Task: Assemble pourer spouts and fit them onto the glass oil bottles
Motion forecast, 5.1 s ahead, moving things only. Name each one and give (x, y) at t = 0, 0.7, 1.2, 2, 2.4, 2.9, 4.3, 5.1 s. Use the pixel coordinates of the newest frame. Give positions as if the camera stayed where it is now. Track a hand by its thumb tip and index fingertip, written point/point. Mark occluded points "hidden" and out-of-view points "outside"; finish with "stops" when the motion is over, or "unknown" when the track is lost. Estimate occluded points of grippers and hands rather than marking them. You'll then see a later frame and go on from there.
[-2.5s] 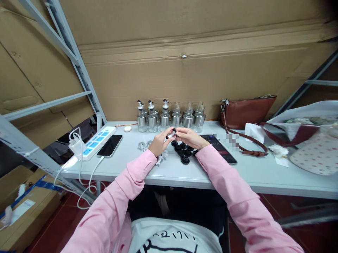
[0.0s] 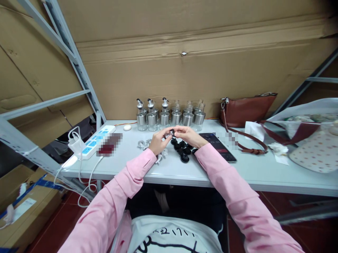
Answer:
left hand: (172, 136)/(173, 129) (171, 136)/(172, 128) (170, 136)/(172, 128) (170, 134)/(168, 130) (169, 132)/(168, 131) (169, 133)/(168, 132) (170, 132)/(170, 135) (171, 133)/(171, 133)
right hand: (174, 135)/(170, 132) (173, 134)/(170, 130) (173, 134)/(170, 130) (172, 129)/(172, 131) (171, 130)/(172, 131) (171, 128)/(174, 132) (175, 125)/(175, 129) (174, 125)/(176, 128)

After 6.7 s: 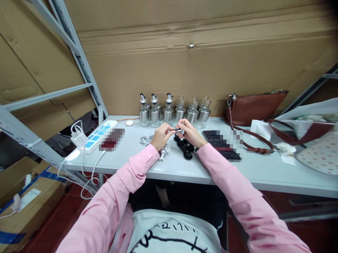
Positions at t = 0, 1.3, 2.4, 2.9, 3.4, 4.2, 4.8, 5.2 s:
right hand: (178, 123)/(180, 125) (176, 126)/(180, 125) (176, 128)/(180, 125) stops

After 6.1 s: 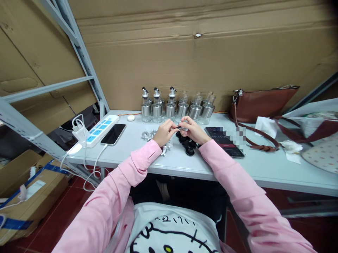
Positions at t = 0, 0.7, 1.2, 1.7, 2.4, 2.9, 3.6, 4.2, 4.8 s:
right hand: (179, 124)/(183, 121) (180, 123)/(185, 120) (179, 123)/(183, 122) (180, 124)/(182, 122) (180, 124)/(182, 123) (178, 126)/(183, 123) (181, 121)/(183, 123) (183, 119)/(182, 123) (185, 118)/(185, 121)

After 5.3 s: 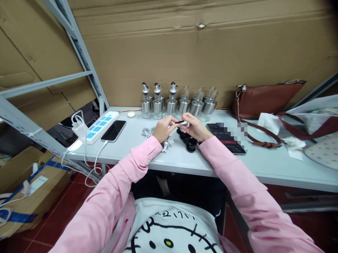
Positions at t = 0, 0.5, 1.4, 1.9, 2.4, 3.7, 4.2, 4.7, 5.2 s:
right hand: (183, 117)/(184, 119) (181, 121)/(186, 118) (181, 122)/(185, 118) (180, 122)/(184, 119) (180, 123)/(184, 117) (190, 113)/(186, 117) (192, 111)/(187, 116) (179, 124)/(181, 125) (183, 119)/(185, 121)

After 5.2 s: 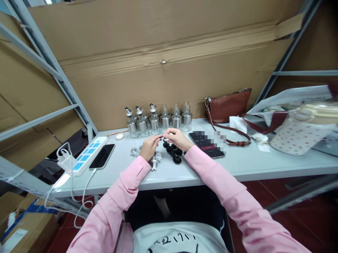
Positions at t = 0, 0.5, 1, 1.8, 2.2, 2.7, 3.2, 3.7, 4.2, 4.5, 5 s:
right hand: (162, 136)/(166, 137) (167, 126)/(164, 131) (163, 134)/(164, 132) (164, 133)/(165, 131) (163, 135)/(165, 130) (163, 136)/(165, 131) (163, 136)/(165, 131) (163, 138)/(166, 132) (163, 134)/(164, 135) (163, 134)/(166, 134) (162, 137)/(165, 134)

